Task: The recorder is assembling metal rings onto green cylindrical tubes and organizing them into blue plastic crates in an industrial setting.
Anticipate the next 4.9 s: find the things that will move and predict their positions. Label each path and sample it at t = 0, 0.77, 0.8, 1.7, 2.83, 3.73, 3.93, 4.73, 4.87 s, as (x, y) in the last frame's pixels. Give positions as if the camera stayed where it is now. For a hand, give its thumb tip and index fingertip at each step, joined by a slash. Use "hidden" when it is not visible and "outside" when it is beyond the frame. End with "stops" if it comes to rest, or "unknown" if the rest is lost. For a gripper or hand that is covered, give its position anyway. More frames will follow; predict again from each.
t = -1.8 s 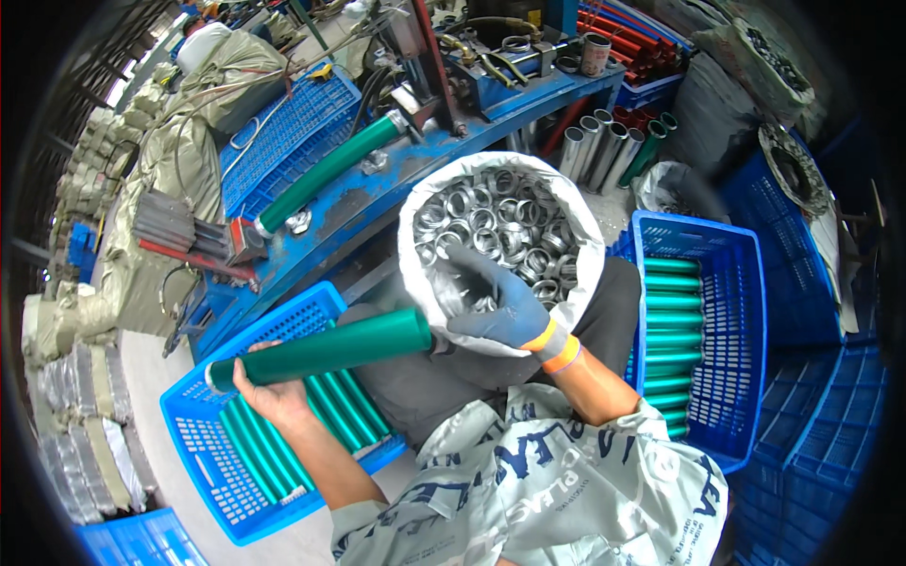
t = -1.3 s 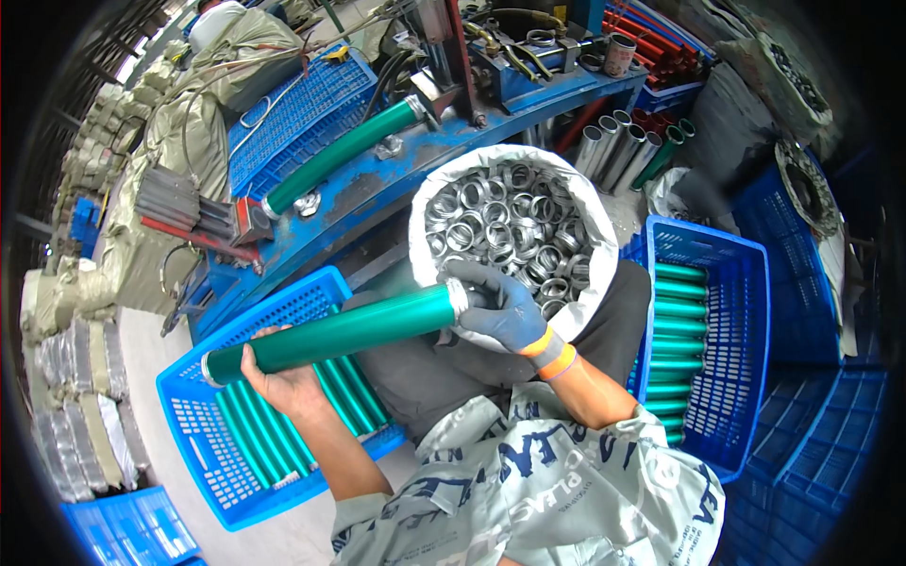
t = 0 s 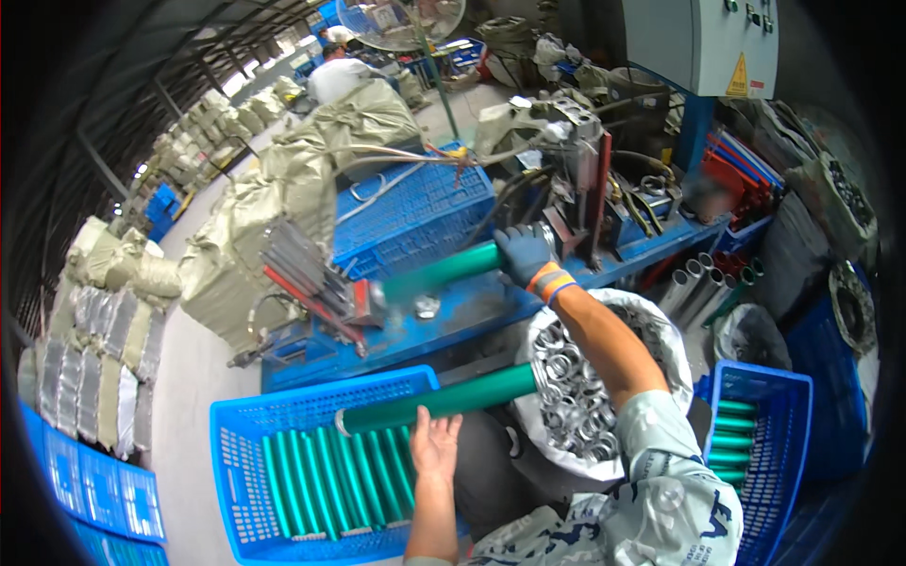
green metal tube: (440, 400) (458, 268) stops
green metal tube: (453, 267) (745, 337) (743, 339) (774, 501) hidden hidden hidden hidden hidden
green metal tube: hidden hidden hidden hidden hidden (427, 444) (419, 458) (346, 501) (360, 506)
silver metal ring: (539, 375) (550, 244) (550, 245) hidden hidden (473, 292) (473, 292) hidden hidden
left hand: (418, 411)/(429, 401) (450, 268)/(459, 275) (449, 271)/(457, 277) (445, 356)/(442, 347) (426, 466)/(412, 464) (448, 480)/(437, 487) (450, 477)/(443, 483) (389, 509)/(354, 490) (405, 519)/(368, 496)
right hand: (506, 272)/(501, 241) (694, 417)/(709, 389) (692, 418)/(706, 389) (734, 505)/(740, 507) (742, 434)/(746, 423) (587, 425)/(589, 399) (581, 434)/(583, 401) (607, 433)/(603, 416) (618, 440)/(615, 422)

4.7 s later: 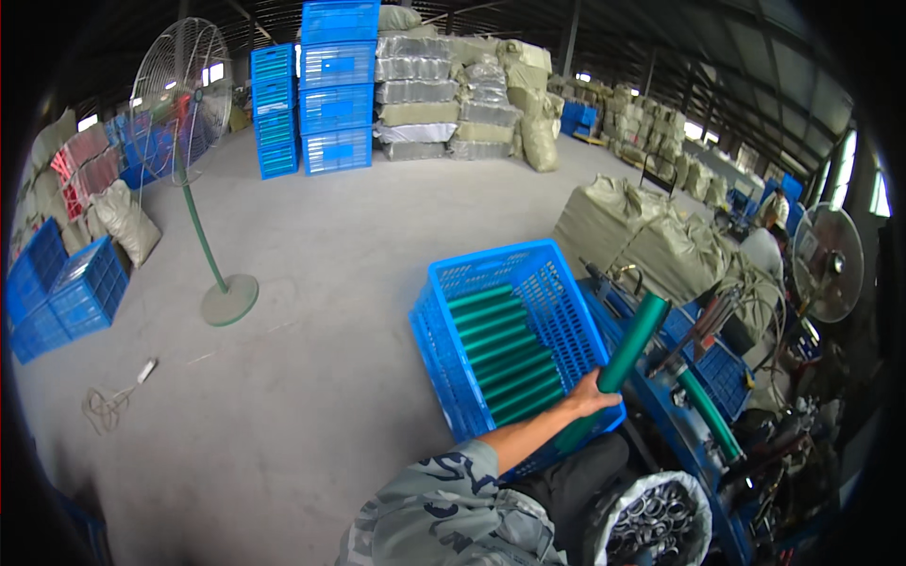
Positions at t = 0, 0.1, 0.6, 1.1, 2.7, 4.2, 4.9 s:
green metal tube: (617, 371) (632, 382) (642, 391) (669, 436) (653, 462) (685, 473) (691, 459)
silver metal ring: hidden hidden hidden hidden hidden (691, 496) (699, 520)
left hand: (625, 401)/(622, 376) (635, 412)/(634, 386) (652, 416)/(651, 389) (645, 457)/(662, 426) (631, 466)/(659, 451) (658, 463)/(679, 453) (681, 432)/(683, 438)
right hand: (651, 542)/(659, 536) (655, 547)/(663, 542) (658, 558)/(658, 553) (667, 554)/(661, 550) (670, 519)/(685, 509) (681, 532)/(681, 528) (694, 528)/(703, 518)

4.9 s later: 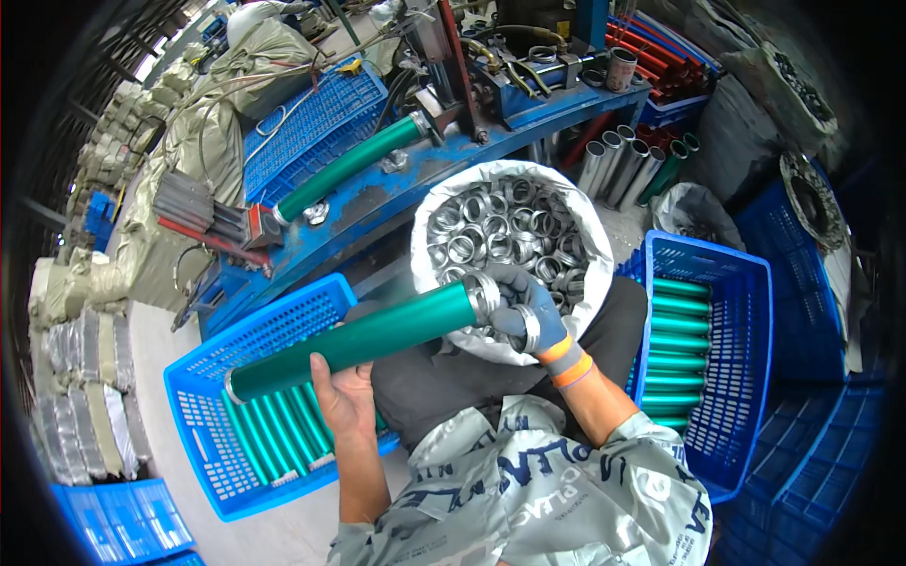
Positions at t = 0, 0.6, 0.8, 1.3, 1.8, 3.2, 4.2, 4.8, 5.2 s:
green metal tube: (348, 166) (348, 166) (348, 166) (339, 176) (370, 95) (750, 375) (643, 416) hidden hidden
green metal tube: (357, 342) (351, 335) (356, 319) (311, 349) (339, 312) (354, 163) stops
silver metal ring: (423, 125) (423, 125) (423, 125) (388, 127) hidden hidden hidden hidden hidden
silver metal ring: (483, 296) (459, 286) (430, 267) (369, 284) (419, 254) hidden hidden hidden (421, 125)
silver metal ring: (527, 328) (502, 315) (514, 294) hidden hidden hidden hidden hidden hidden
left hand: (311, 358)/(327, 334) (327, 348)/(337, 326) (318, 338)/(334, 319) (286, 372)/(298, 355) (316, 324)/(328, 313) (350, 257)/(346, 253) (373, 276)/(363, 266) (354, 329)/(335, 326) (379, 397)/(363, 402)
right hand: (494, 319)/(482, 274) (467, 303)/(459, 267) (506, 291)/(503, 279) (353, 182)/(344, 155) (381, 164)/(378, 115) (700, 379)/(708, 367) (622, 409)/(616, 424) (694, 366)/(698, 357) (517, 302)/(521, 264)

